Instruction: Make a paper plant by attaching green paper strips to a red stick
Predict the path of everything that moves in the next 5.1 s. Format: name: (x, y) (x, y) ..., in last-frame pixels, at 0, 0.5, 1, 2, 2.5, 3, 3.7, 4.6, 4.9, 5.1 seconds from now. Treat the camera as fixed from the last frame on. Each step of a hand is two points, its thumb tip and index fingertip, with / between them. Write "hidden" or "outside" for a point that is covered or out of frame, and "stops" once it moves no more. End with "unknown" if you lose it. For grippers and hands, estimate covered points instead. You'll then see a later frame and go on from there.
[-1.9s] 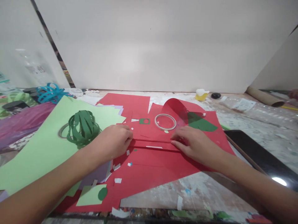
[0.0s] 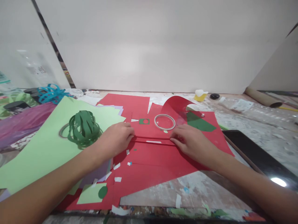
rolled red paper stick: (153, 141) (153, 141) (153, 140) (163, 137) (162, 128) (172, 114) (172, 122) stops
white tape backing strip: (154, 142) (154, 142) (154, 141) (158, 136) (160, 132) (169, 123) (173, 127) (173, 131) stops
left hand: (131, 134)/(132, 139) (132, 135)/(134, 140) (130, 136)/(132, 142) (155, 135)/(151, 142) (164, 130)/(157, 138) (172, 118)/(175, 120) (175, 119)/(180, 114) (174, 128)/(180, 129) (175, 126)/(181, 124) (174, 126)/(180, 127)
right hand: (174, 137)/(173, 142) (173, 138)/(172, 141) (174, 137)/(174, 144) (174, 135)/(173, 139) (175, 115)/(169, 119) (175, 112)/(176, 117) (178, 115)/(174, 111) (182, 123)/(177, 127) (182, 118)/(184, 120) (180, 119)/(183, 119)

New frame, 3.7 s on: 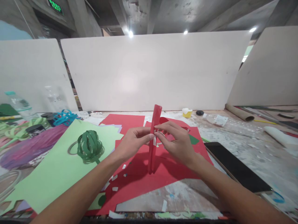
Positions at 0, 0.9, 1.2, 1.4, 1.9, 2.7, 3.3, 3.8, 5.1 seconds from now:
left hand: (155, 135)/(160, 131) (155, 141)/(160, 142) (155, 139)/(160, 138) (155, 140)/(159, 140) (156, 141)/(158, 145) (154, 140)/(157, 139) (154, 140)/(156, 140) (155, 140)/(156, 140) (157, 137)/(159, 135)
right hand: (158, 131)/(154, 129) (160, 137)/(157, 140) (160, 134)/(161, 135) (160, 134)/(161, 134) (158, 136)/(163, 134) (158, 141)/(152, 140) (156, 139)/(153, 141) (155, 141)/(153, 139) (161, 136)/(161, 137)

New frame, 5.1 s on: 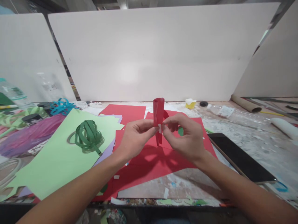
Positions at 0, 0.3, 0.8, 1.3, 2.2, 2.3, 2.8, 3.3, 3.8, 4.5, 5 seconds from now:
rolled red paper stick: (159, 123) (159, 122) (160, 123) (160, 123) (161, 129) (161, 129) (147, 120) (143, 111) (147, 131) (160, 152) (156, 153)
white tape backing strip: (160, 129) (159, 131) hidden hidden (162, 128) (162, 128) (154, 128) (166, 133) (189, 154) hidden hidden
left hand: (161, 127)/(163, 125) (160, 127)/(164, 123) (157, 129)/(162, 125) (158, 129)/(163, 127) (163, 131)/(166, 125) (162, 130)/(164, 126) (146, 114)/(145, 114) (144, 113)/(146, 111) (144, 133)/(146, 140) (158, 154)/(154, 160) (146, 151)/(150, 154)
right hand: (165, 126)/(165, 127) (165, 127)/(162, 129) (164, 127)/(163, 127) (163, 128)/(162, 127) (166, 127)/(166, 131) (166, 127)/(166, 131) (165, 133)/(163, 136) (175, 128)/(173, 132) (198, 162)/(206, 167) (164, 149)/(166, 154) (164, 151)/(164, 155)

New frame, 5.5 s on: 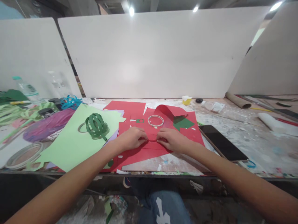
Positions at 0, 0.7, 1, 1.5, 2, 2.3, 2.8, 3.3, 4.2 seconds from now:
rolled red paper stick: (152, 141) (151, 141) (150, 142) (149, 141) (152, 130) (157, 136) (164, 138) (161, 131) (160, 124)
green paper strip ball: (96, 126) (96, 126) (96, 126) (96, 126) (96, 126) (96, 126) (95, 125) (103, 113) (134, 104)
left hand: (145, 140)/(148, 142) (145, 140)/(146, 141) (142, 141)/(143, 144) (144, 138)/(146, 139) (143, 129)/(143, 129) (142, 135)/(143, 133) (110, 134)/(103, 145) (115, 114)/(116, 121) (139, 101)/(143, 105)
right hand: (159, 140)/(159, 143) (158, 140)/(158, 142) (159, 142)/(159, 143) (154, 140)/(156, 143) (161, 133)/(162, 136) (169, 141)/(168, 141) (158, 139)/(155, 137) (156, 129)/(152, 133) (149, 111)/(149, 112)

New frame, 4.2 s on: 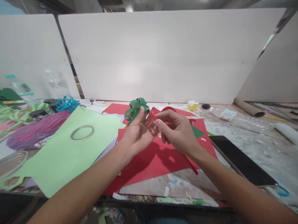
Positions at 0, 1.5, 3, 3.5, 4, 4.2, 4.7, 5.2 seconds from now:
rolled red paper stick: (170, 137) (177, 149) (203, 123) (222, 103) (249, 76) (262, 61) (195, 94) (169, 112)
green paper strip ball: (137, 110) (138, 107) (140, 125) (160, 141) (172, 147) (178, 150) (169, 156) (163, 154)
left hand: (143, 106)/(148, 112) (150, 108)/(153, 112) (163, 116)/(167, 120) (181, 126)/(191, 127) (255, 190)/(238, 176) (193, 162)/(191, 142) (180, 143)/(193, 127) (171, 127)/(174, 132)
right hand: (156, 121)/(155, 120) (157, 122)/(159, 126) (198, 131)/(199, 135) unknown

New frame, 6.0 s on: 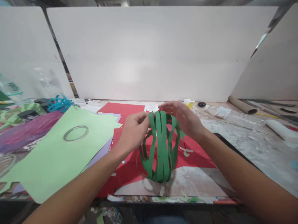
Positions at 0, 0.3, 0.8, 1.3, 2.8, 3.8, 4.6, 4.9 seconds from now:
green paper strip ball: (160, 146) (159, 138) (157, 142) (155, 139) (155, 138) (156, 139) (155, 137) (154, 136)
left hand: (160, 114)/(155, 127) (156, 114)/(157, 123) (159, 128)/(157, 114) (155, 126)/(155, 128) (152, 127)/(150, 130) (154, 126)/(153, 130) (153, 126)/(147, 128) (155, 123)/(153, 123)
right hand: (172, 105)/(160, 109) (162, 125)/(156, 114) (161, 129)/(154, 127) (160, 128)/(156, 126) (157, 124)/(159, 125) (159, 123)/(158, 124) (158, 123)/(157, 124) (158, 120)/(157, 121)

